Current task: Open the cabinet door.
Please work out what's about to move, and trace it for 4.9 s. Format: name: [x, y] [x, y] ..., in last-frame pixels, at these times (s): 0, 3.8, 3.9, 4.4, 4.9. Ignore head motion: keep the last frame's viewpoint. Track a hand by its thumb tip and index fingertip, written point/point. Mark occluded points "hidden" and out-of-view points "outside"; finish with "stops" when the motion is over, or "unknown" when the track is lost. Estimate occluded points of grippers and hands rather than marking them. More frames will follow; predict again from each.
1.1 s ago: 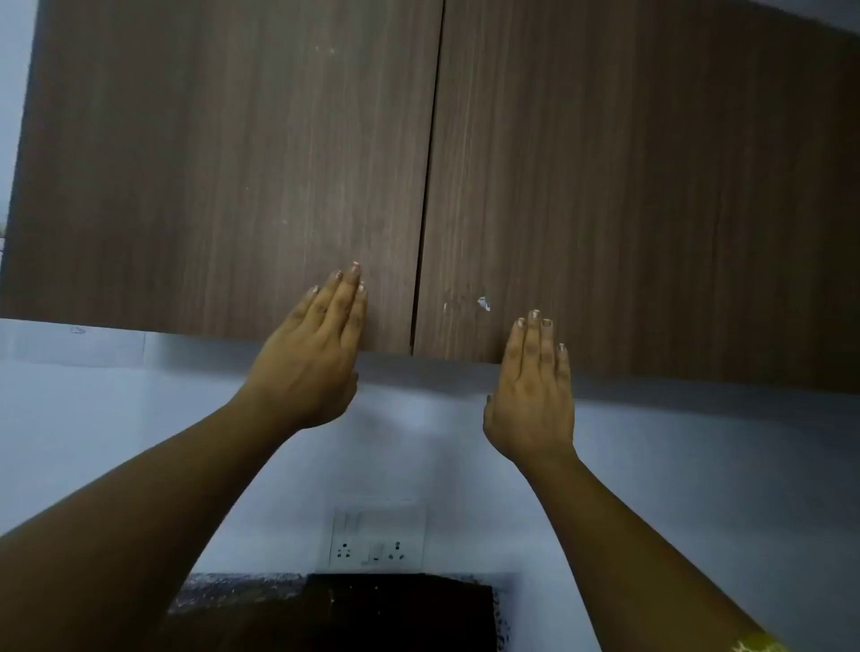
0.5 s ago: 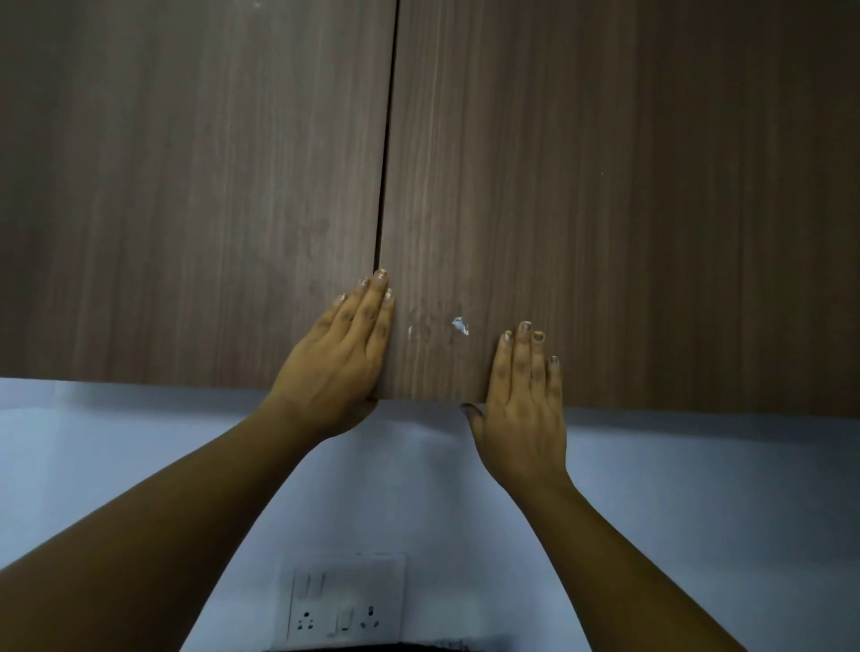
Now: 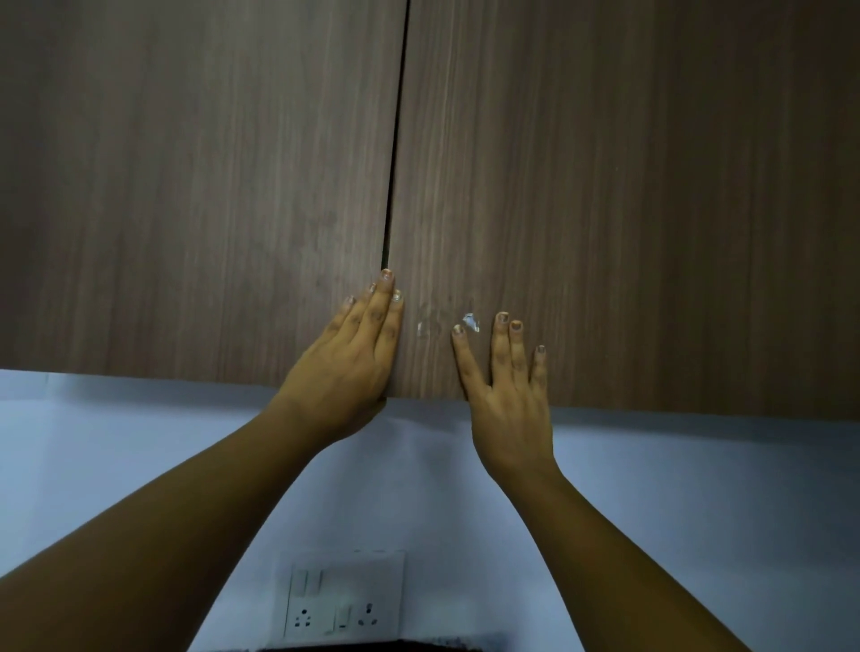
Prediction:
wooden cabinet door: [195, 191] [195, 191] [195, 191] [195, 191] [150, 125]
wooden cabinet door: [632, 202] outside outside hidden hidden
left hand: [375, 385]/[390, 294] [703, 449]/[681, 270] [556, 438]/[519, 288] [259, 406]/[237, 304] [233, 386]/[225, 297]
right hand: [492, 407]/[474, 326] [671, 477]/[795, 419] [560, 441]/[663, 394] [343, 355]/[401, 324] [357, 348]/[376, 321]

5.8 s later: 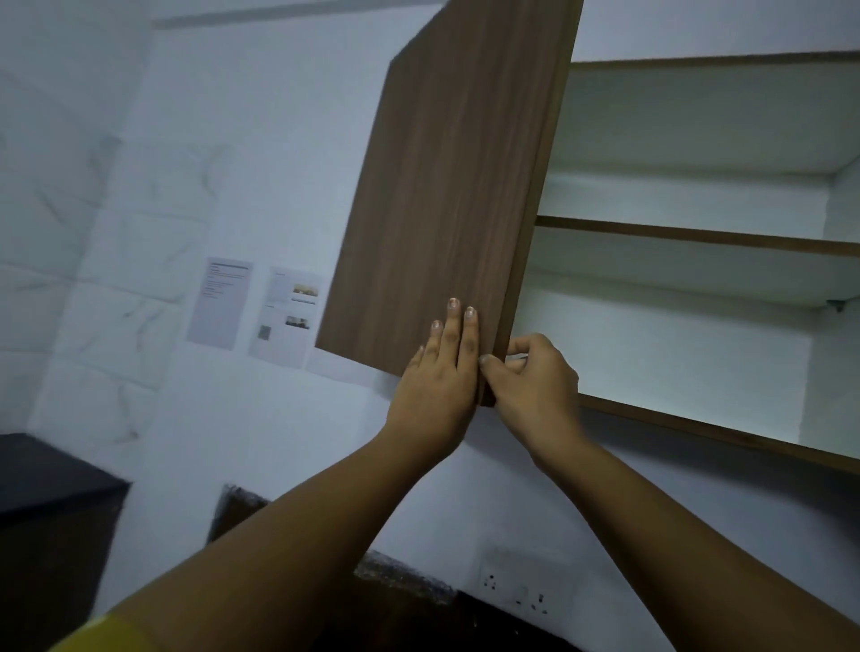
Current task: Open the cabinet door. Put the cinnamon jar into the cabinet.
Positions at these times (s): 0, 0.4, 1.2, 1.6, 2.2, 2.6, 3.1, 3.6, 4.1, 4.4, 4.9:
wooden cabinet door: [450, 195] [366, 133] [90, 120] [211, 404] stops
steel-lidded cinnamon jar: hidden hidden hidden outside outside outside outside [35, 651] outside outside outside
left hand: [478, 380]/[464, 305] [358, 364]/[339, 268] [47, 286]/[38, 247] [41, 352]/[34, 323] outside outside outside outside/[167, 640] outside outside/[268, 625] outside/[261, 612]
right hand: [485, 350]/[499, 346] [333, 313]/[359, 311] outside/[66, 224] [11, 335]/[84, 300] outside outside outside outside outside outside/[322, 648] outside/[306, 641]

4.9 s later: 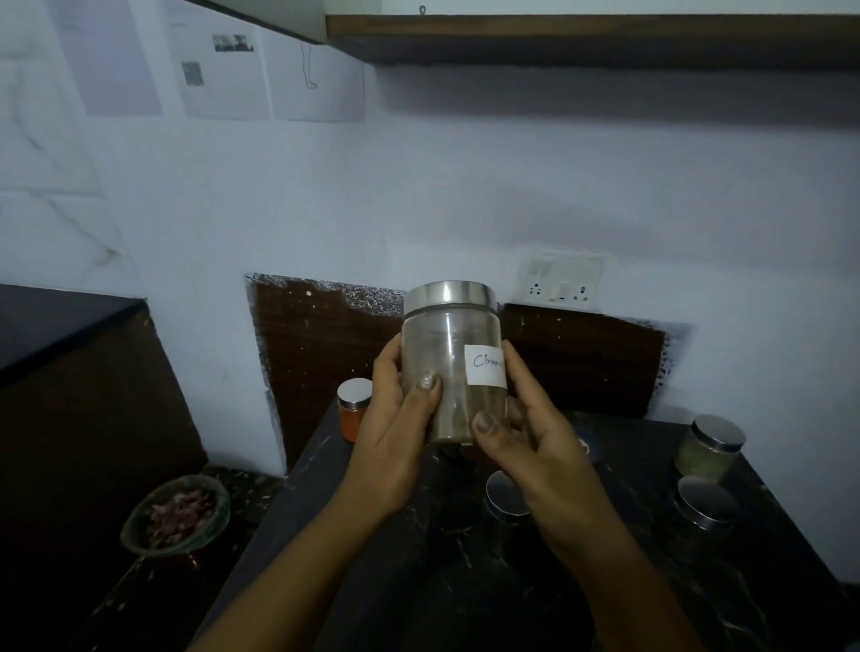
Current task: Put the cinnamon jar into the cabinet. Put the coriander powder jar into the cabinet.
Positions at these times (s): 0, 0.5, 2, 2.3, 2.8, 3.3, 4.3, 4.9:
steel-lidded cinnamon jar: [453, 363] [465, 336] outside outside outside outside hidden hidden
left hand: [441, 371]/[428, 328] [467, 392]/[428, 314] outside outside [383, 14]/outside [378, 4]/outside [626, 498]/[595, 439] [641, 647]/[610, 587]
right hand: [472, 433]/[503, 333] [477, 416]/[511, 332] outside outside outside [381, 9]/outside [621, 500]/[632, 442] outside/[620, 580]

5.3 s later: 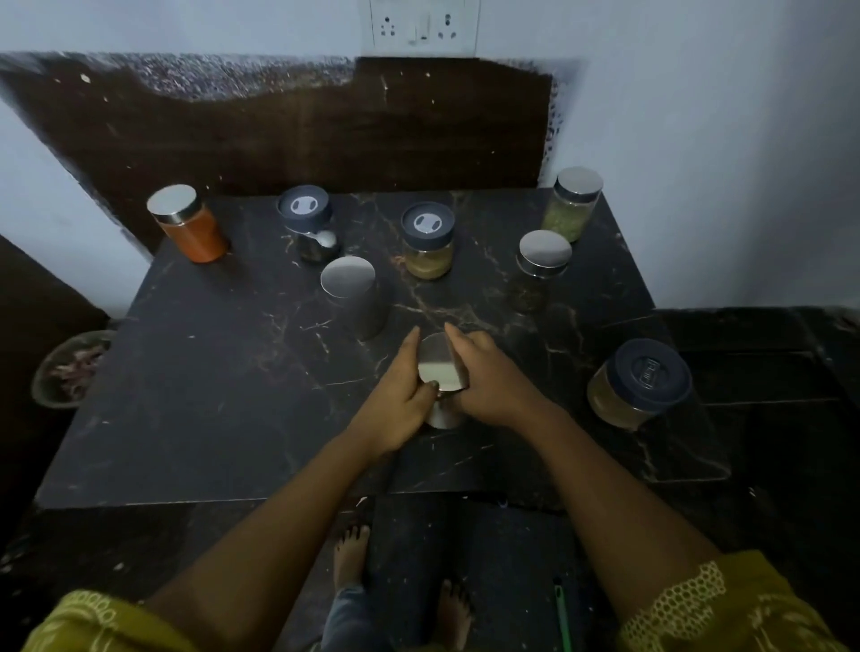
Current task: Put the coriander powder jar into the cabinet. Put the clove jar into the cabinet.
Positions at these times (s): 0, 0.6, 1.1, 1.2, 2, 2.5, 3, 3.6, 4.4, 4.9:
steel-lidded cinnamon jar: [441, 379] [385, 257] [206, 34] outside hidden hidden hidden hidden hidden hidden
grey-lidded coriander powder jar: [638, 383] [638, 383] [638, 383] [638, 383] [638, 383] [638, 383] [638, 383] [638, 383] [638, 383] [654, 372]
left hand: [440, 381]/[415, 324] [426, 308]/[366, 221] [320, 143]/[267, 87] [299, 125]/[251, 59] outside unknown
right hand: [439, 398]/[448, 318] [427, 252]/[432, 207] [297, 179]/[366, 65] [289, 153]/[347, 38] outside unknown

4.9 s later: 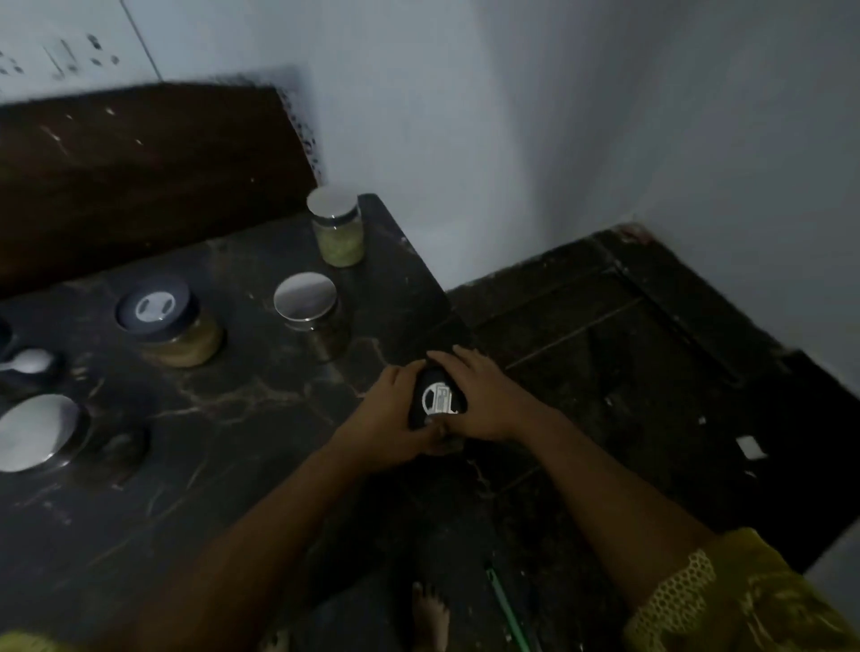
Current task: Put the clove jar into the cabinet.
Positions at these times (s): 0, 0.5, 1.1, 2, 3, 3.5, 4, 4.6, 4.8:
grey-lidded coriander powder jar: [438, 406] [430, 410] [157, 301] hidden hidden hidden hidden hidden hidden
left hand: [444, 422]/[424, 354] [446, 444]/[406, 357] [119, 255]/[156, 261] outside unknown
right hand: [429, 420]/[430, 347] [419, 387]/[425, 365] [250, 348]/[266, 223] outside unknown

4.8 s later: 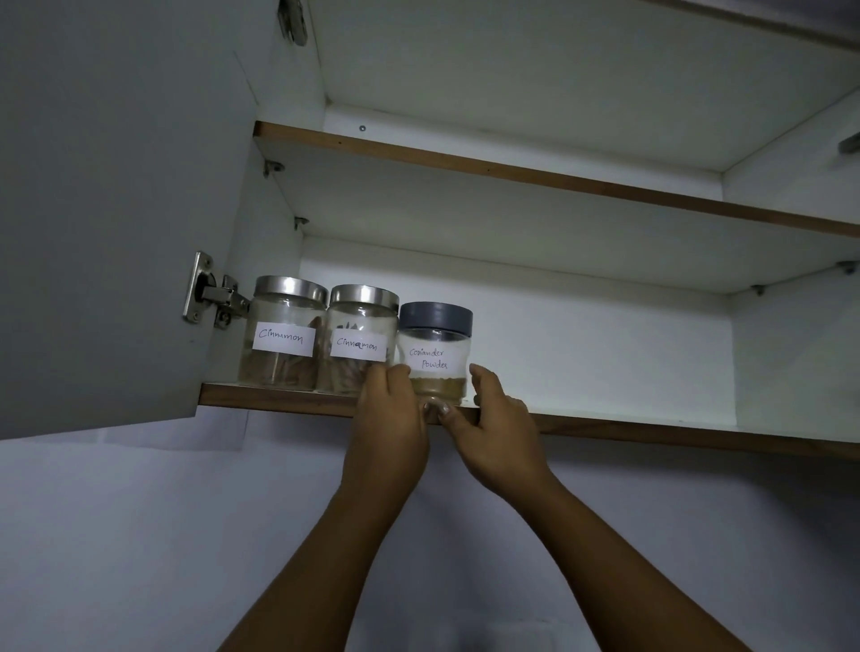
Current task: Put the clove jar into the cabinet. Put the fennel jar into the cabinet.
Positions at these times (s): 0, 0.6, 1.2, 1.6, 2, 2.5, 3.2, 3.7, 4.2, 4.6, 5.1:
steel-lidded clove jar: hidden hidden outside outside outside outside outside outside outside [663, 403] [552, 363]
left hand: [416, 402]/[406, 368] outside outside outside outside outside outside outside outside [632, 448]/[609, 378] [537, 391]/[519, 390]
right hand: [440, 402]/[456, 365] outside outside outside outside outside unknown

